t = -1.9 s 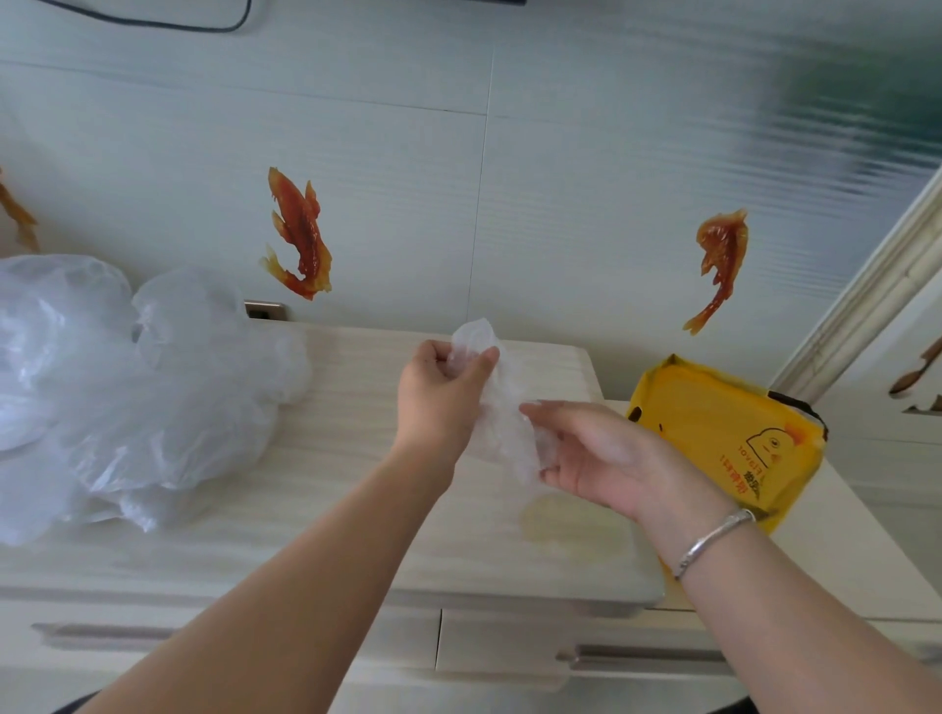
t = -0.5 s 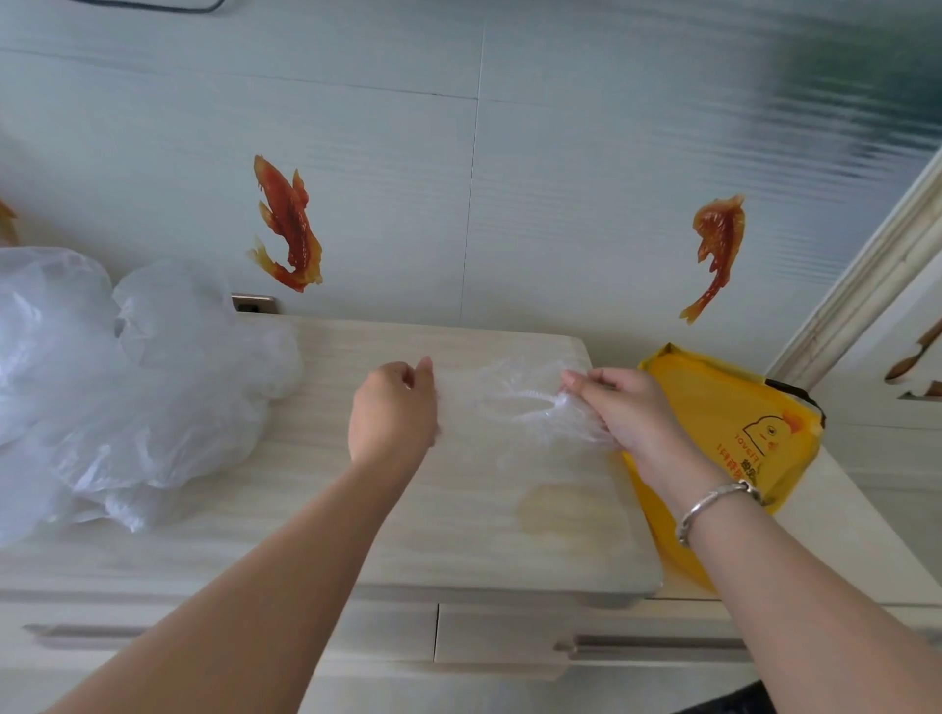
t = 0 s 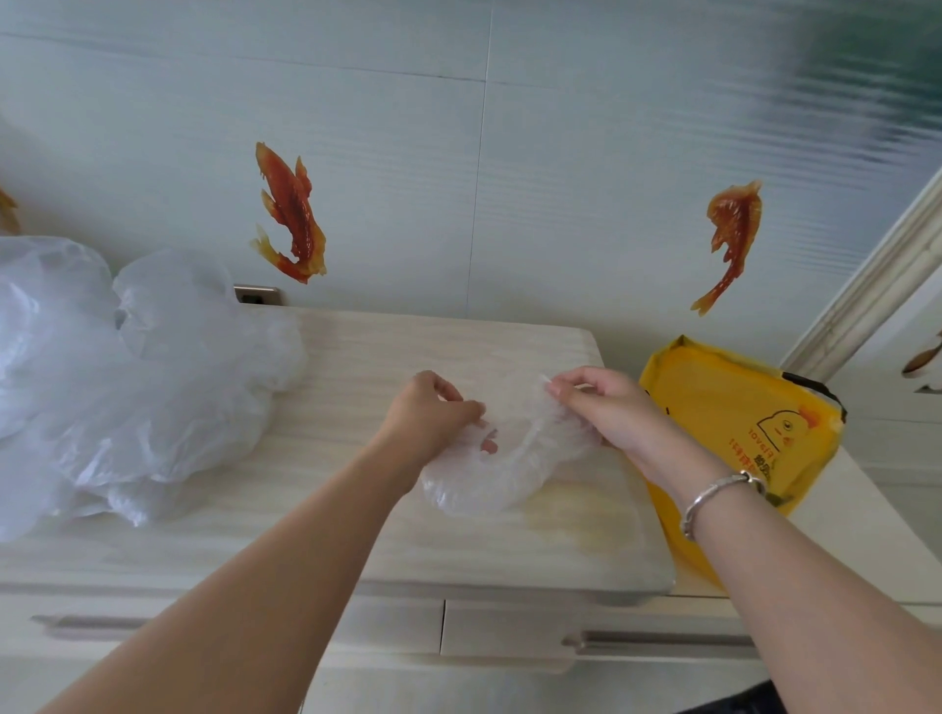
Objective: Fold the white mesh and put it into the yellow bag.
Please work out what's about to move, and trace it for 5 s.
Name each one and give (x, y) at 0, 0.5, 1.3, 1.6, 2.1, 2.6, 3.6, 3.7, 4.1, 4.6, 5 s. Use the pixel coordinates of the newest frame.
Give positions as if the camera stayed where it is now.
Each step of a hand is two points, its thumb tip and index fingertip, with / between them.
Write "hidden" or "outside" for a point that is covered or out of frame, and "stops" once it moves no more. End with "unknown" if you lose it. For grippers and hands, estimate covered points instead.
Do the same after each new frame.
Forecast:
translucent white elastic cover: (508, 459) (519, 485) (522, 485) (513, 460) (502, 452) (518, 448) (501, 474) (508, 480) (537, 467) (549, 447) (553, 454)
left hand: (482, 402)/(458, 400) (451, 397)/(454, 392) (520, 554)/(488, 466) (502, 501)/(474, 468) (438, 428)/(431, 452) (480, 453)/(499, 429) (469, 477)/(465, 464) (465, 475)/(476, 485) (494, 506)/(508, 496) (531, 479)/(524, 475) (521, 458)/(513, 484)
right hand: (546, 382)/(545, 387) (557, 415)/(556, 396) (562, 509)/(547, 476) (561, 457)/(563, 477) (552, 422)/(565, 435) (552, 422)/(561, 413) (532, 457)/(521, 406) (552, 481)/(521, 434) (553, 528)/(529, 488) (580, 456)/(592, 486) (576, 456)/(587, 445)

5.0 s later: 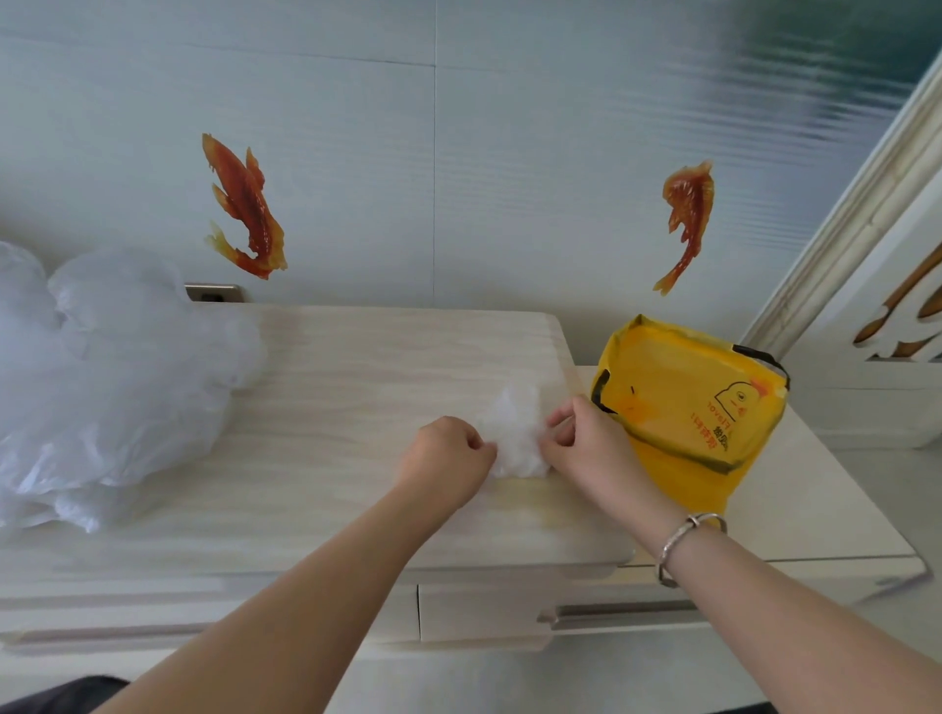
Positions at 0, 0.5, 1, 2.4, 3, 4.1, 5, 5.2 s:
translucent white elastic cover: (518, 436) (504, 428) (516, 432) (509, 431) (509, 426) (655, 400) hidden hidden
left hand: (485, 441)/(477, 467) (482, 455)/(475, 469) (515, 453)/(506, 423) (497, 414)/(493, 405) (476, 438)/(487, 422) (628, 391)/(638, 397) (474, 388)/(497, 384) (345, 397)/(361, 387)
right hand: (540, 436)/(550, 425) (520, 445)/(504, 425) (527, 443)/(513, 419) (514, 415)/(509, 403) (513, 417)/(523, 397) (688, 405)/(680, 383) (543, 369)/(527, 365) (443, 387)/(428, 385)

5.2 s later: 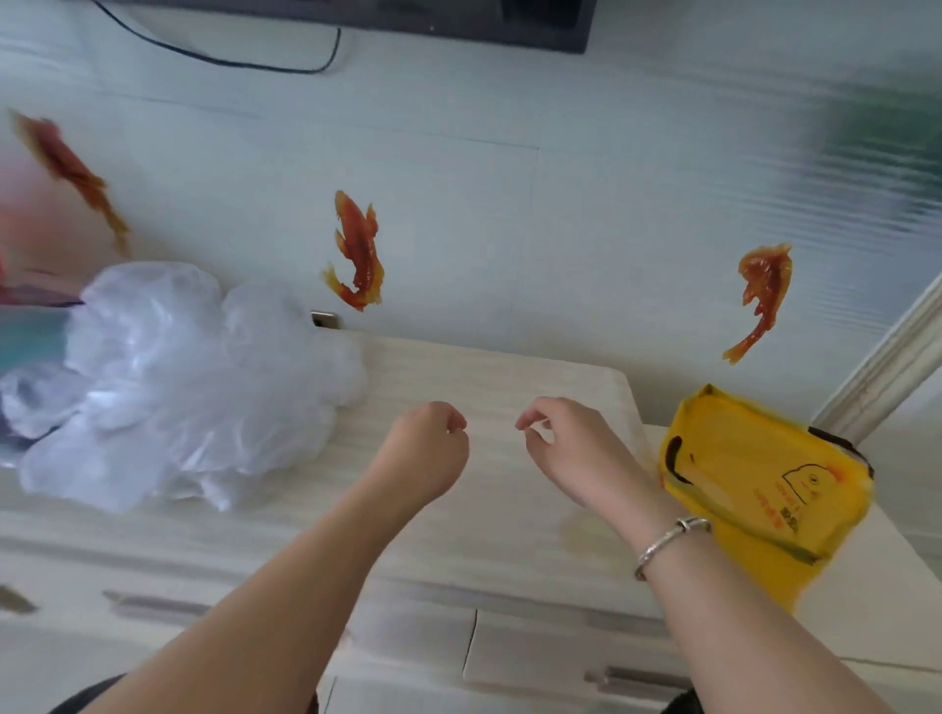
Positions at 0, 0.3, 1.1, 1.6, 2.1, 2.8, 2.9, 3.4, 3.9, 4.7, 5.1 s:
translucent white elastic cover: hidden hidden (419, 415) (532, 416) (562, 387) (604, 447) (613, 463) (558, 422) (559, 421) (577, 436) (559, 442)
left hand: (437, 425)/(448, 417) (346, 459)/(332, 443) (423, 390)/(427, 364) (488, 381)/(481, 404) (524, 381)/(524, 385) (511, 374)/(525, 433) (520, 368)/(537, 438) (513, 367)/(518, 391) (488, 352)/(492, 388) (545, 361)/(536, 404) (507, 374)/(503, 405)
right hand: (522, 427)/(508, 423) (409, 457)/(400, 452) (459, 414)/(456, 399) (588, 373)/(588, 402) (619, 371)/(584, 398) (610, 384)/(611, 403) (600, 380)/(609, 407) (603, 404)/(599, 403) (613, 380)/(621, 398) (595, 380)/(583, 389) (583, 406)/(599, 426)

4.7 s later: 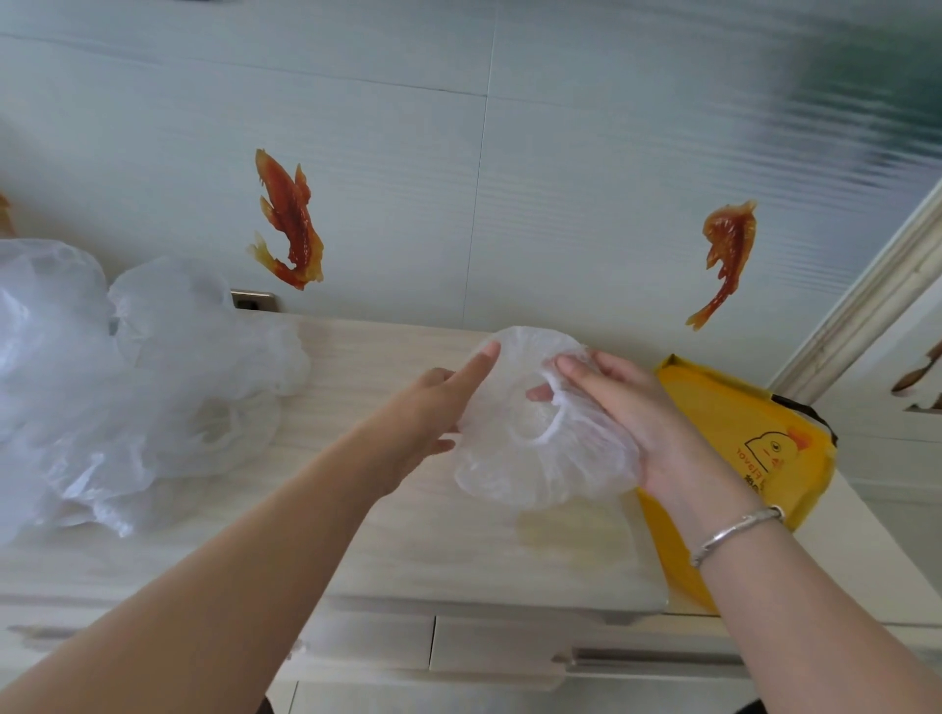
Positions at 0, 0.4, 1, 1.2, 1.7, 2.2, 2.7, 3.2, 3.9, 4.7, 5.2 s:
translucent white elastic cover: (539, 424) (521, 430) (496, 486) (495, 490) (494, 493) (502, 461) (502, 465) (477, 490) (500, 479) (522, 455) (514, 455)
left hand: (501, 342)/(494, 389) (460, 357)/(458, 392) (453, 452)/(457, 438) (468, 517)/(461, 467) (476, 571)/(468, 471) (447, 436)/(430, 475) (429, 447)/(434, 444) (429, 471)/(440, 456) (442, 485)/(465, 483) (502, 493)/(484, 491) (478, 472)/(475, 486)
right hand: (557, 361)/(545, 371) (546, 388)/(564, 408) (528, 476)/(525, 463) (516, 529)/(511, 479) (539, 509)/(517, 485) (557, 441)/(559, 478) (562, 446)/(564, 443) (496, 479)/(494, 432) (549, 469)/(524, 428) (534, 459)/(553, 500) (534, 456)/(563, 461)

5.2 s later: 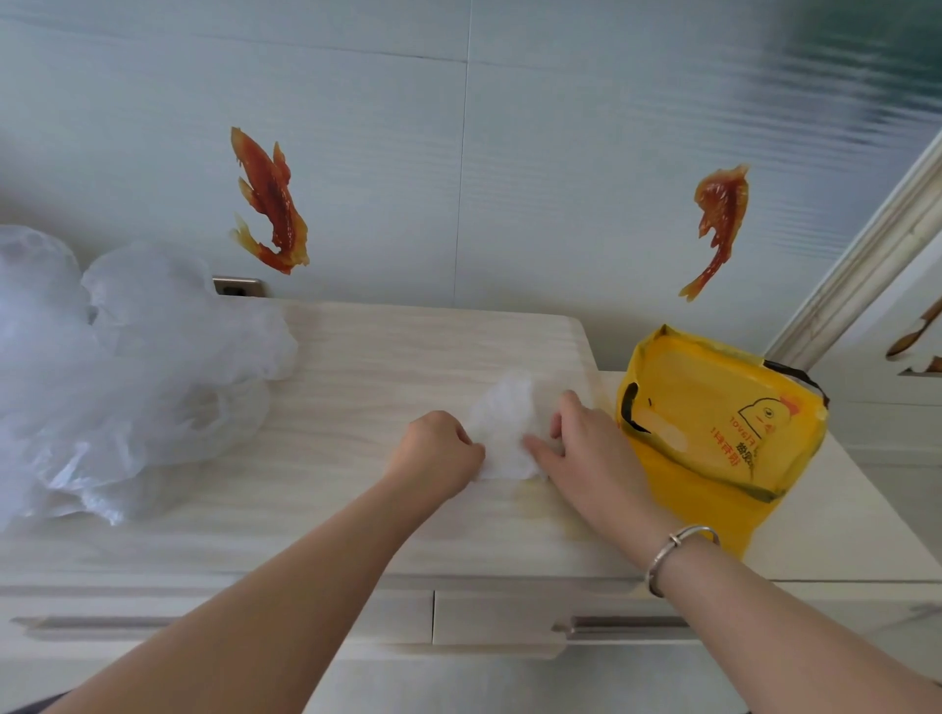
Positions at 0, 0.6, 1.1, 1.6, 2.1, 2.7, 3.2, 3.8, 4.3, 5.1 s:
translucent white elastic cover: (506, 430) (497, 422) (502, 423) (508, 424) (499, 436) (496, 434) (491, 434) (541, 399) (693, 398) hidden
left hand: (471, 449)/(468, 463) (457, 453)/(457, 440) (466, 467)/(493, 423) (487, 427)/(472, 456) (479, 418)/(458, 437) (497, 449)/(488, 421) (486, 457)/(472, 424) (498, 420)/(490, 391) (639, 388)/(648, 391) (619, 388)/(626, 394)
right hand: (526, 430)/(555, 434) (509, 450)/(506, 429) (513, 464)/(497, 420) (521, 425)/(536, 442) (512, 404)/(521, 421) (504, 408)/(494, 393) (508, 416)/(504, 396) (565, 378)/(580, 369) (720, 402)/(704, 407) (688, 377)/(676, 382)

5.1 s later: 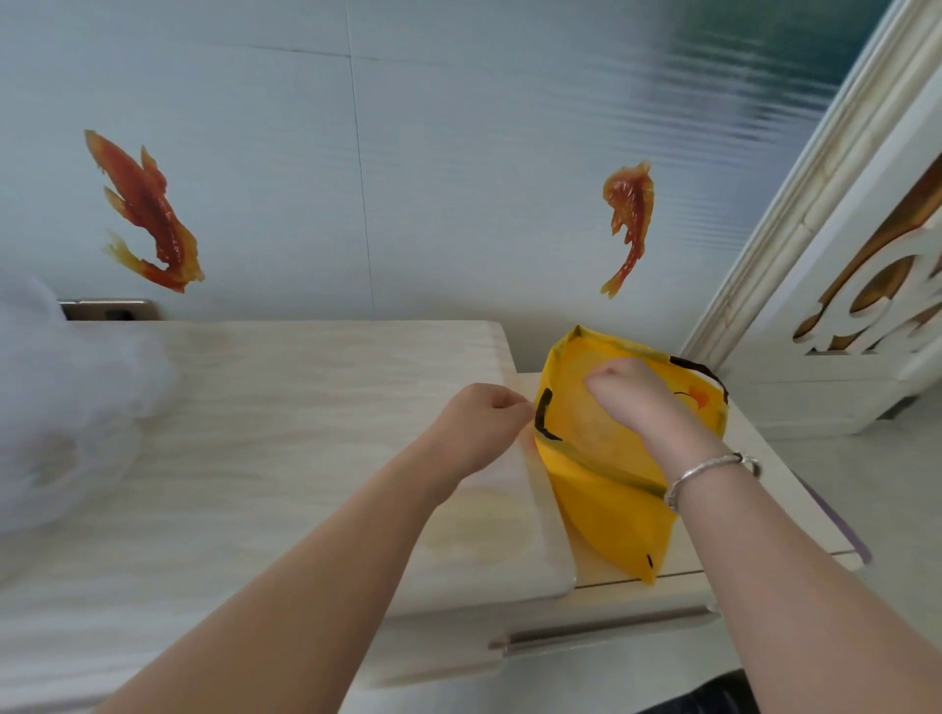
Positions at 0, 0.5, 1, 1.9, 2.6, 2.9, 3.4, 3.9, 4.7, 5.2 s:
translucent white elastic cover: hidden hidden hidden (258, 416) (331, 434) (377, 407) (371, 375) (316, 410) (358, 400) (381, 424)
left hand: (524, 398)/(535, 402) (246, 425)/(286, 416) (21, 529)/(52, 511) (177, 350)/(211, 373) (306, 396)/(302, 388) (267, 403)/(272, 405) (290, 381)/(312, 391) (251, 340)/(260, 356) (275, 357)/(311, 420) (279, 387)/(302, 400)
right hand: (597, 379)/(590, 383) (348, 397)/(322, 413) (163, 466)/(145, 470) (260, 398)/(278, 409) (369, 383)/(363, 393) (406, 352)/(400, 359) (401, 332)/(382, 341) (361, 326)/(332, 397) (401, 336)/(396, 351) (433, 375)/(414, 385)

